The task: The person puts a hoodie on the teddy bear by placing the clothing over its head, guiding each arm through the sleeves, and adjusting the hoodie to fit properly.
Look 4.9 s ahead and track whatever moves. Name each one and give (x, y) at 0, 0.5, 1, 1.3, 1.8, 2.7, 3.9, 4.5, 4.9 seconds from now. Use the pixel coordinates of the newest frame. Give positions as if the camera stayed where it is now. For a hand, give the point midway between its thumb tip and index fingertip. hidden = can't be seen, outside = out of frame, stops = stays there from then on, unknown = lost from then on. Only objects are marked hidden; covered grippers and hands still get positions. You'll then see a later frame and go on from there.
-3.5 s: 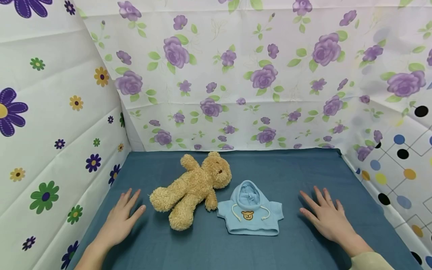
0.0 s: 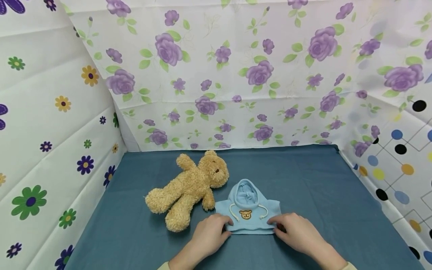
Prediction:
tan teddy bear: (190, 184) (190, 184) (190, 184) (190, 184) (190, 184) (190, 184) (194, 189) (208, 194) (222, 198)
small light blue hoodie: (247, 210) (247, 211) (247, 208) (249, 202) (246, 180) (215, 165) (211, 164) (217, 165) (225, 167)
left hand: (230, 229) (229, 225) (229, 213) (230, 200) (225, 172) (195, 156) (190, 167) (199, 173) (208, 179)
right hand: (266, 226) (264, 223) (265, 213) (267, 199) (266, 180) (219, 181) (217, 182) (229, 179) (240, 177)

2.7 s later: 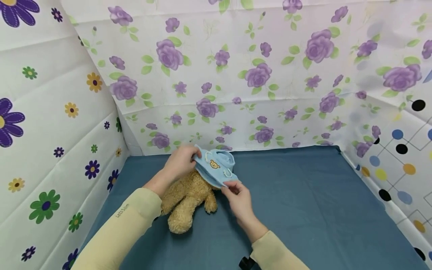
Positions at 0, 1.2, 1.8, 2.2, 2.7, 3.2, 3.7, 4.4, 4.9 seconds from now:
tan teddy bear: (192, 189) (195, 190) (209, 195) (222, 198) (229, 199) stops
small light blue hoodie: (217, 167) (213, 166) (218, 167) (226, 169) stops
left hand: (196, 158) (192, 169) (200, 175) (209, 181) (213, 183) (211, 181) (210, 182) (211, 181) (213, 178)
right hand: (220, 183) (218, 184) (231, 180) (241, 179) (245, 180) stops

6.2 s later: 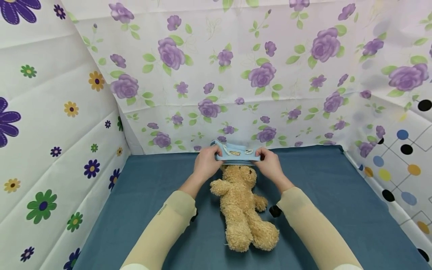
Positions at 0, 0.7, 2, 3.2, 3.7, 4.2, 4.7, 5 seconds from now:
tan teddy bear: (238, 202) (236, 202) (236, 212) stops
small light blue hoodie: (236, 154) (234, 156) (233, 163) (230, 168) (230, 170) stops
left hand: (220, 159) (217, 166) (221, 175) (220, 185) (222, 187) (218, 184) stops
right hand: (251, 158) (250, 166) (247, 176) (239, 182) (244, 187) stops

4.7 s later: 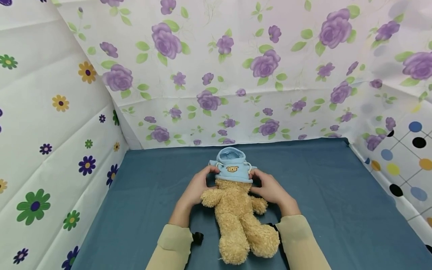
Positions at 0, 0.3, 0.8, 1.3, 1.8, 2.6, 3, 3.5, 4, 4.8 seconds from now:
left hand: (217, 178) (219, 178) (213, 177) (214, 175) (219, 175) (220, 174) (220, 173) (217, 174) (214, 168) (208, 167)
right hand: (246, 183) (247, 182) (247, 182) (245, 181) (246, 180) (244, 177) stops

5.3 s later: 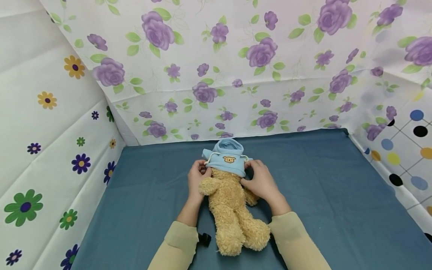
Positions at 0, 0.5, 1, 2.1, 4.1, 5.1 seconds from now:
tan teddy bear: (227, 197) (227, 200) (225, 201) (227, 199) (229, 189) (234, 187)

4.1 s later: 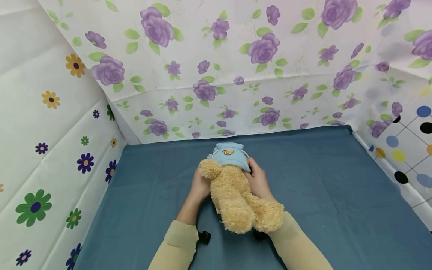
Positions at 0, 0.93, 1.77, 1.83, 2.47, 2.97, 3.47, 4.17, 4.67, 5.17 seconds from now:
tan teddy bear: (231, 187) (236, 186) (235, 193) (235, 194) (238, 201) (235, 196) stops
right hand: (240, 168) (247, 167) (251, 167) (252, 167) (259, 165) (253, 165) (243, 168) (242, 171) stops

